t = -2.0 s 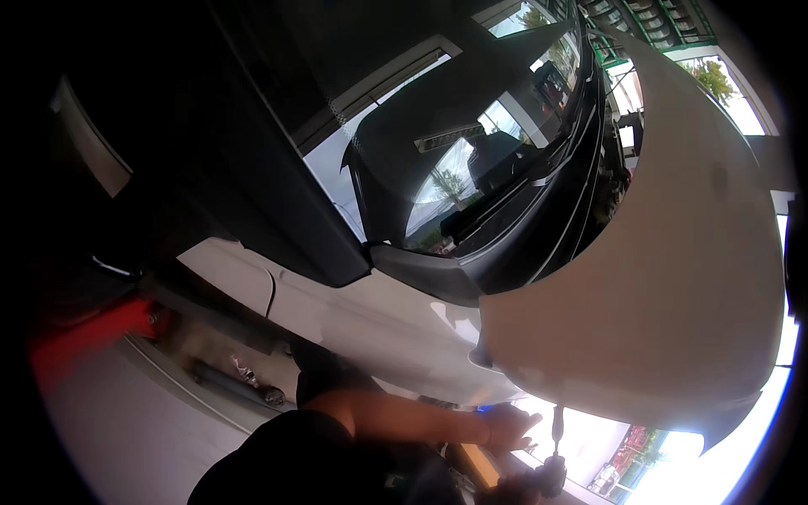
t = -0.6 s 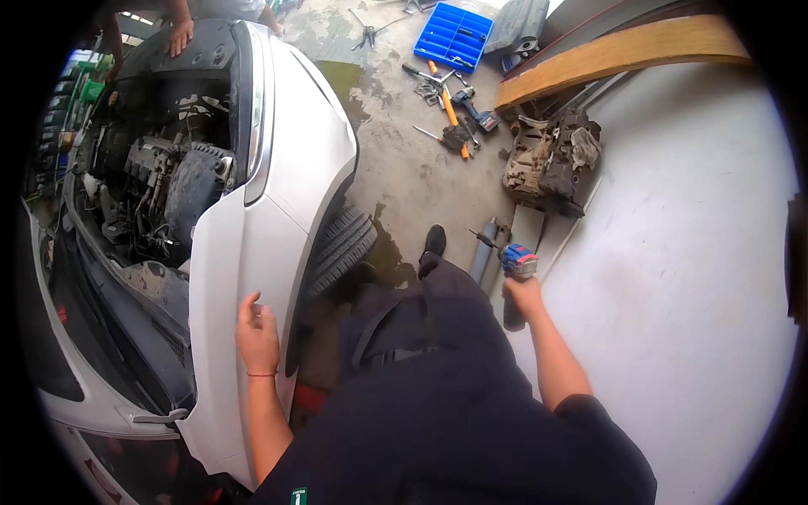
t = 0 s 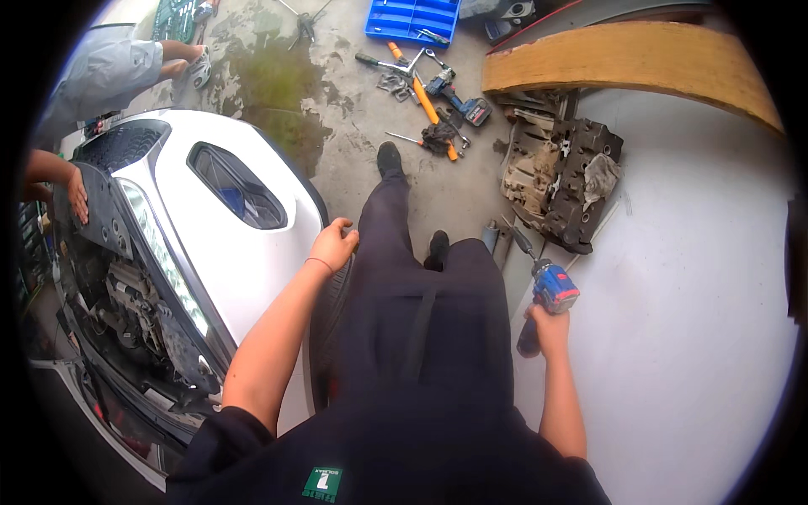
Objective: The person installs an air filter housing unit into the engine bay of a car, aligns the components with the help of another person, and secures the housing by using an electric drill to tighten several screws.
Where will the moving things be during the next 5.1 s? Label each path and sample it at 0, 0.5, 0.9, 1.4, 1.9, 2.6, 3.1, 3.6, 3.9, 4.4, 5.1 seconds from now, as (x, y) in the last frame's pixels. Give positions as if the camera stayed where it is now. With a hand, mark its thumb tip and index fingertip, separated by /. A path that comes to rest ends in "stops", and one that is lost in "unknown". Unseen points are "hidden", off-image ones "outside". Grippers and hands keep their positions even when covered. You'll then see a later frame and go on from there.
blue and red cordless drill with long extension: (553, 289) (492, 164) (487, 164) (492, 163) (486, 166) (475, 168) (472, 168) (470, 178) (474, 180) (479, 187) (488, 195)
dirty gray work glove: (438, 136) (438, 136) (437, 152) (431, 176) stops
left hand: (357, 235)/(349, 225) (430, 142)/(423, 131) (425, 172)/(422, 169) (439, 134)/(438, 120) (450, 114)/(451, 111) (454, 117)/(451, 116) (434, 125)/(437, 121) (420, 183)/(422, 176) (421, 195)/(419, 188) (407, 193)/(405, 191) (411, 189)/(407, 188)
right hand: (534, 305)/(535, 297) (477, 172)/(477, 171) (472, 170)/(471, 168) (477, 167)/(476, 167) (470, 171)/(469, 171) (461, 176)/(460, 178) (457, 175)/(456, 178) (457, 188)/(455, 189) (462, 193)/(460, 193) (467, 203)/(466, 207) (475, 206)/(472, 211)

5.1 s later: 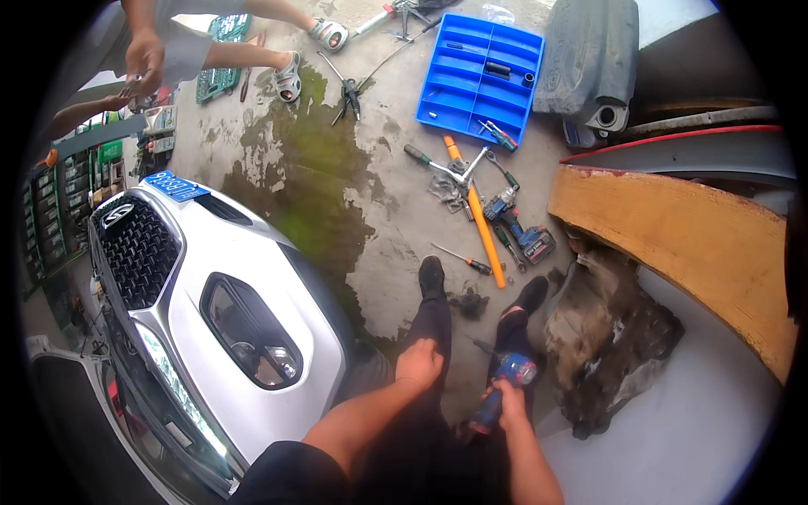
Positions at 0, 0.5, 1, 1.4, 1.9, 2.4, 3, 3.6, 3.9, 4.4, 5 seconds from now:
blue and red cordless drill with long extension: (515, 370) (575, 383) (582, 345) (578, 339) (480, 184) (511, 329) (503, 413) (522, 429) (516, 433) (528, 377) (542, 378)
small metal socket: hidden hidden hidden hidden hidden (276, 323) (287, 319) (319, 338) (329, 339) (337, 339) (299, 319)
left hand: (434, 353)/(431, 348) (425, 357)/(422, 344) (353, 371)/(352, 359) (343, 364)/(344, 353) (292, 333)/(296, 322) (278, 330)/(285, 320) (287, 325)/(294, 317) (319, 344)/(324, 334) (331, 346)/(335, 334) (337, 343)/(340, 332) (298, 322)/(306, 316)
right hand: (497, 383)/(494, 383) (555, 395)/(545, 387) (554, 372)/(559, 366) (548, 361)/(566, 362) (458, 226)/(479, 235) (487, 367)/(510, 374) (473, 434)/(481, 438) (496, 436)/(493, 438) (493, 439)/(490, 441) (502, 393)/(502, 396) (513, 395)/(512, 405)

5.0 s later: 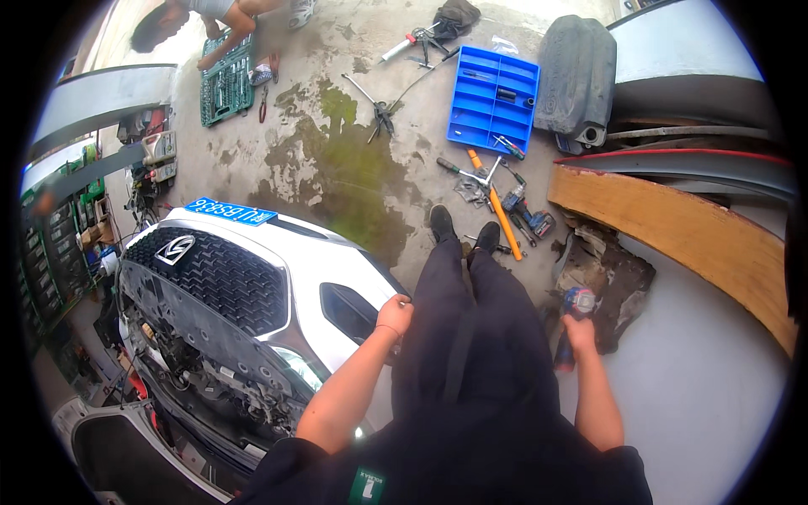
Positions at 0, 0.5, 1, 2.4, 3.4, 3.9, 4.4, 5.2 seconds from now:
blue and red cordless drill with long extension: (578, 303) (563, 303) (555, 303) (536, 153) (445, 97) (279, 113) (179, 102) (270, 426)
small metal socket: (405, 302) (379, 283) (386, 296) (414, 82) (220, 197) (212, 293) (156, 361) (262, 487)
left hand: (408, 304)/(408, 299) (382, 288)/(383, 285) (388, 299)/(388, 295) (416, 89)/(412, 90) (235, 203)/(227, 201) (221, 301)/(205, 281) (158, 356)/(152, 328) (260, 484)/(254, 479)
right hand: (565, 316)/(564, 324) (550, 320)/(553, 325) (544, 321)/(547, 328) (521, 159)/(523, 166) (439, 149)/(439, 126) (287, 157)/(274, 142) (204, 168)/(209, 168) (319, 434)/(306, 416)

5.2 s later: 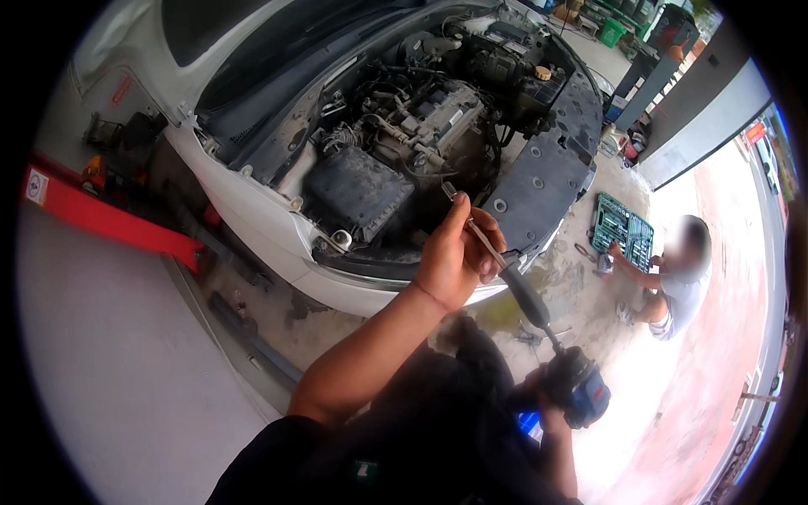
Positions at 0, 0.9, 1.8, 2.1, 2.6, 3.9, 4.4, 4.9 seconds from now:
blue and red cordless drill with long extension: (577, 389) (516, 281) (424, 190) (420, 194) (422, 194) (450, 179) (507, 251) (484, 296)
small metal socket: (449, 191) (355, 217) hidden hidden hidden hidden (361, 181) (361, 199)
left hand: (457, 195)/(489, 222) (374, 211)/(396, 229) (363, 180)/(365, 187) (363, 179)/(365, 188) (363, 180)/(365, 187) (363, 179)/(368, 184) (454, 251)/(486, 194) (431, 272)/(445, 259)
right hand: (535, 388)/(539, 374) (492, 301)/(496, 284) (425, 207)/(438, 204) (421, 210)/(436, 206) (425, 211)/(440, 205) (466, 198)/(465, 187) (496, 276)/(499, 236) (480, 295)/(483, 262)

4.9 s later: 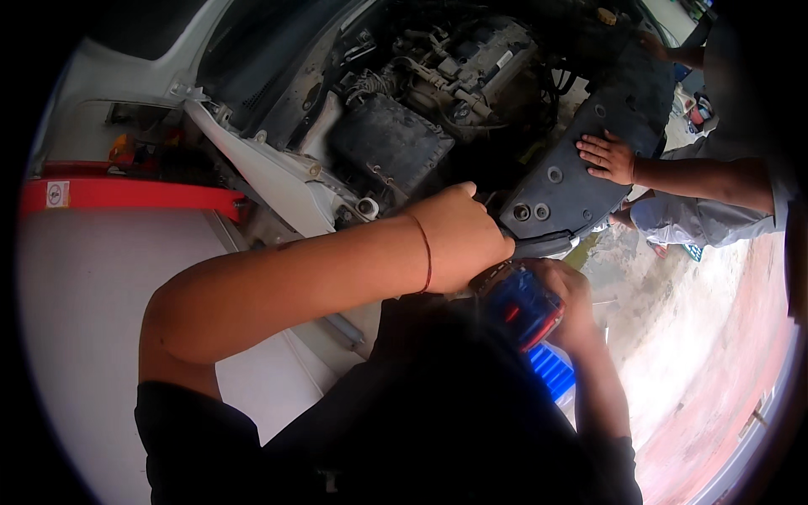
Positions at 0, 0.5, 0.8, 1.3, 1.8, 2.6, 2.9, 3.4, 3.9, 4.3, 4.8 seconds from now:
blue and red cordless drill with long extension: (520, 306) (491, 314) (505, 318) (499, 263) (309, 103) (270, 124) (279, 116) (283, 118) (296, 119) (315, 115) (272, 125)
small metal socket: (382, 173) (386, 188) (388, 197) (375, 176) hidden hidden hidden hidden hidden hidden hidden
left hand: (461, 270)/(479, 255) (447, 295)/(462, 272) (477, 290)/(485, 265) (461, 240)/(478, 185) (335, 135)/(337, 134) (310, 133)/(314, 132) (324, 136)/(324, 137) (323, 135)/(323, 123) (329, 141)/(328, 137) (341, 139)/(339, 131) (321, 147)/(324, 142)
right hand: (517, 300)/(525, 264) (501, 306)/(496, 268) (494, 338)/(510, 291) (486, 300)/(500, 248) (319, 124)/(326, 119) (285, 125)/(294, 119) (296, 126)/(307, 121) (304, 127)/(314, 120) (310, 129)/(318, 118) (331, 129)/(342, 121) (301, 135)/(309, 135)

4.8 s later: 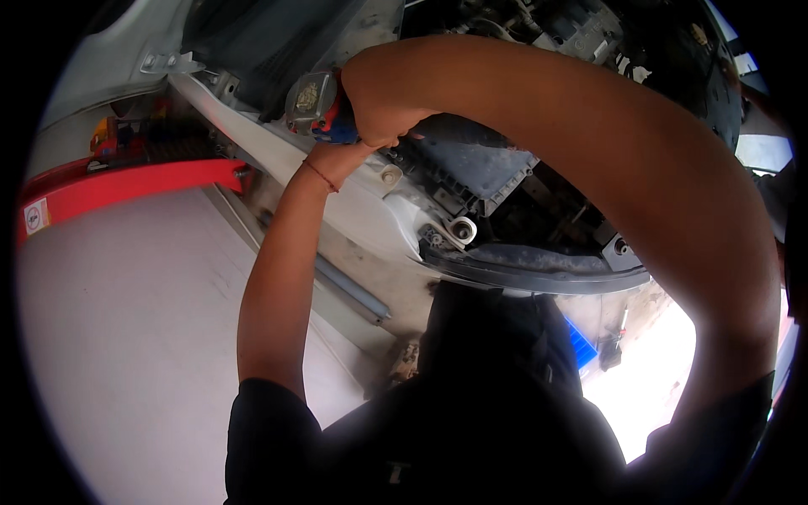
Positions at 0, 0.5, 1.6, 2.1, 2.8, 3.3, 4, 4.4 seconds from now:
blue and red cordless drill with long extension: (321, 107) (329, 112) (333, 111) (332, 110) (337, 120) (344, 60) (697, 295) (682, 344)
left hand: (394, 138)/(390, 127) (371, 150)/(363, 131) (287, 95)/(327, 75) (288, 95)/(326, 74) (232, 145)/(256, 112) (321, 147)/(311, 108) (527, 236)/(537, 216) (608, 288)/(621, 277)
right hand: (393, 138)/(401, 135) (393, 135)/(407, 129) (395, 134)/(395, 129) (395, 133)/(402, 132) (408, 136)/(414, 132) (412, 84)/(406, 69) (661, 326)/(670, 281) (655, 360)/(660, 328)

